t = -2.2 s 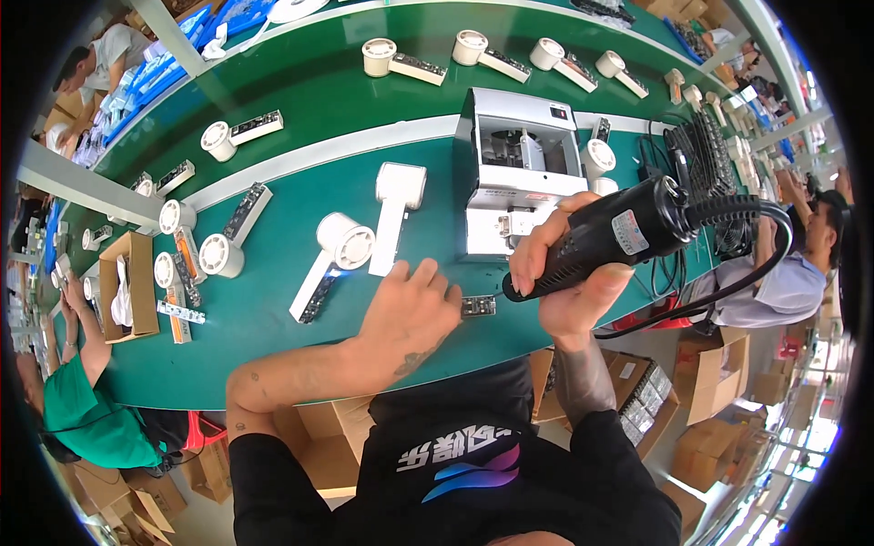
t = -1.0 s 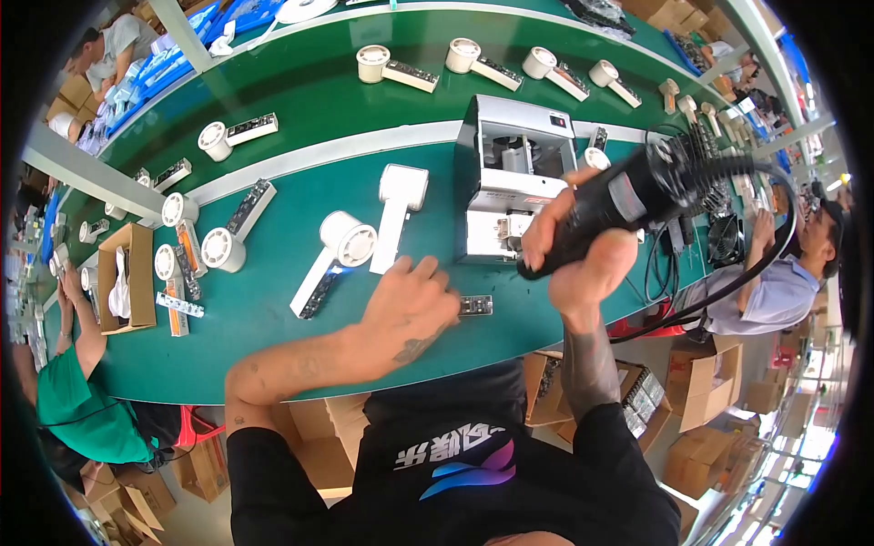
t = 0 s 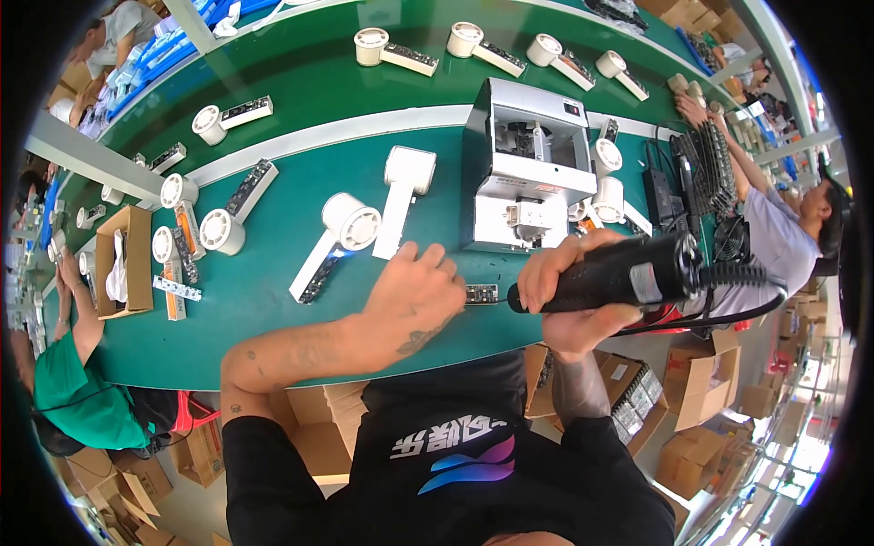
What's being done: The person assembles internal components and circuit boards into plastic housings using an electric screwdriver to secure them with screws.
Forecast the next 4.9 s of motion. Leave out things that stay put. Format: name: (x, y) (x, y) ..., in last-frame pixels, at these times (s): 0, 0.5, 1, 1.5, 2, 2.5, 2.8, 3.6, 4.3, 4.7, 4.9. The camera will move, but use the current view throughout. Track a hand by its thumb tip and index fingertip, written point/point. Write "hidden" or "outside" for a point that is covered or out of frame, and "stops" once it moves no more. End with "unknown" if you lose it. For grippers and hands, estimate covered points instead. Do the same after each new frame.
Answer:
black electric screwdriver: (608, 274) (647, 290) (635, 189) (569, 219) (542, 240) (640, 260) (646, 168) (577, 248) (546, 291) (689, 303) (671, 414)
white handheld fan housing with circuit board: (464, 293) (472, 295) (466, 296) (451, 296) (450, 298) (460, 298) (470, 298) (453, 296) (440, 293) (499, 223) (318, 79)
left hand: (447, 305)/(438, 299) (451, 307)/(446, 297) (430, 324)/(438, 255) (424, 328)/(421, 267) (425, 325)/(422, 272) (428, 327)/(442, 279) (426, 324)/(444, 273) (426, 321)/(444, 271) (427, 318)/(431, 274) (347, 244)/(351, 189) (282, 118)/(276, 89)
right hand: (649, 324)/(577, 227) (701, 346)/(638, 243) (668, 237)/(589, 151) (598, 270)/(507, 180) (531, 309)/(481, 206) (682, 319)/(596, 190) (666, 200)/(609, 131) (621, 303)/(519, 202) (525, 352)/(480, 256) (662, 436)/(605, 242) (658, 510)/(616, 303)

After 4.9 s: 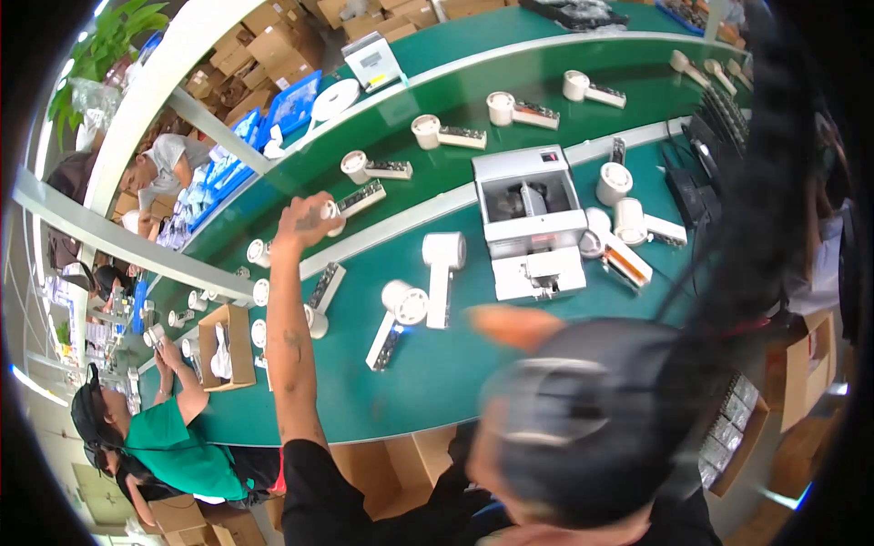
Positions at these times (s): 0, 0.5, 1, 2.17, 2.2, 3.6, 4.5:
black electric screwdriver: (580, 416) (666, 321) (601, 190) (618, 290) (620, 286) (592, 206) (609, 312)
white handheld fan housing with circuit board: (350, 206) (334, 219) stops
white handheld fan housing with circuit board: (373, 168) (374, 169) (491, 353) (516, 351) (516, 351) (510, 347) (511, 345)
left hand: (347, 225)/(338, 201) (366, 182)/(366, 152) (461, 379)/(458, 335) (519, 367)/(515, 347) unknown
right hand: (566, 511)/(524, 328) (698, 295)/(659, 271) (579, 222)/(571, 172) (599, 312)/(586, 254) (604, 309)/(590, 251) (564, 238)/(559, 197) (596, 347)/(585, 289)

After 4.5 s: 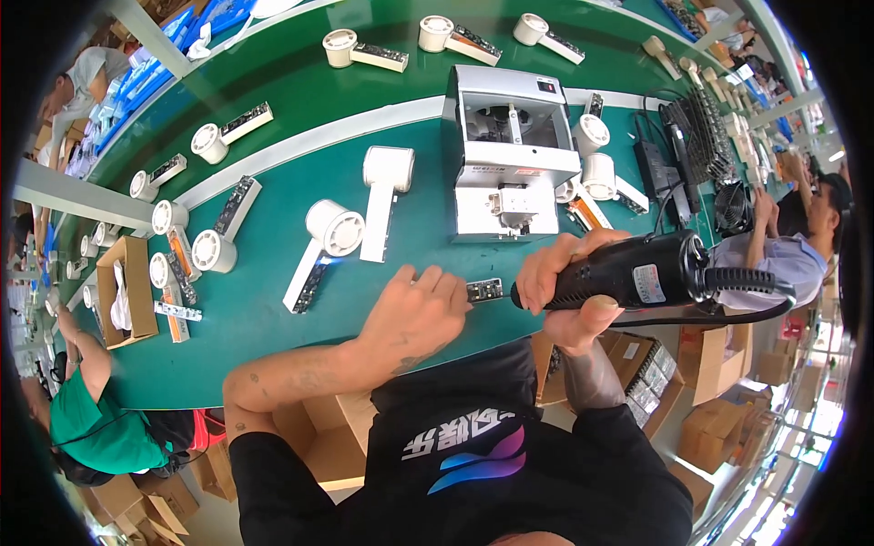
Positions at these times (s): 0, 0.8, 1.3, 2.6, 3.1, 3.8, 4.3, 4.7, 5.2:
black electric screwdriver: (615, 274) (611, 169) (548, 204) (683, 204) (617, 198) (556, 246) (544, 277) (676, 319) (625, 287)
white handheld fan housing with circuit board: (466, 292) (452, 300) (440, 302) (453, 306) (446, 304) (431, 305) (426, 305) (357, 247) (291, 100)
white handheld fan housing with circuit board: (362, 52) (362, 52) (362, 52) (362, 52) (362, 52) (362, 52) (362, 52) (362, 52) (317, 66)
left hand: (460, 309)/(444, 300) (441, 325)/(438, 261) (421, 330)/(414, 272) (421, 326)/(415, 277) (419, 324)/(417, 277) (424, 324)/(415, 278) (420, 313)/(409, 281) (326, 251)/(323, 200) (298, 77)/(289, 54)
right hand: (607, 316)/(578, 240) (599, 193)/(558, 135) (522, 244)/(486, 170) (730, 231)/(652, 124) (623, 218)/(568, 147) (534, 298)/(494, 197) (503, 337)/(485, 246) (714, 347)/(682, 269) (656, 286)/(610, 258)

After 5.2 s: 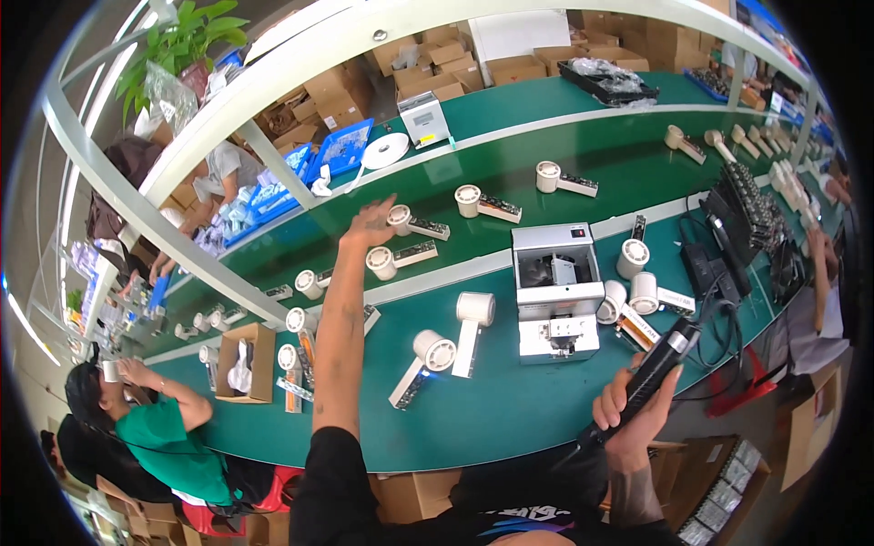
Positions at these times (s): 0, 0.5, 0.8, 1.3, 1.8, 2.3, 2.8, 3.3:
black electric screwdriver: (650, 375) (670, 302) (586, 275) (617, 334) (623, 332) (602, 344) (586, 271) (620, 340)
white handheld fan housing with circuit board: (417, 224) (431, 286) (502, 390) (516, 387) stops
left hand: (403, 230)/(395, 209) (397, 310)/(398, 271) (484, 424)/(480, 392) (522, 414)/(522, 395) stops
right hand: (679, 369)/(635, 354) (703, 330)/(641, 258) (581, 311)/(563, 266) (629, 358)/(597, 306) (638, 352)/(599, 305) (591, 377)/(578, 328) (597, 308)/(576, 249) (645, 364)/(595, 308)

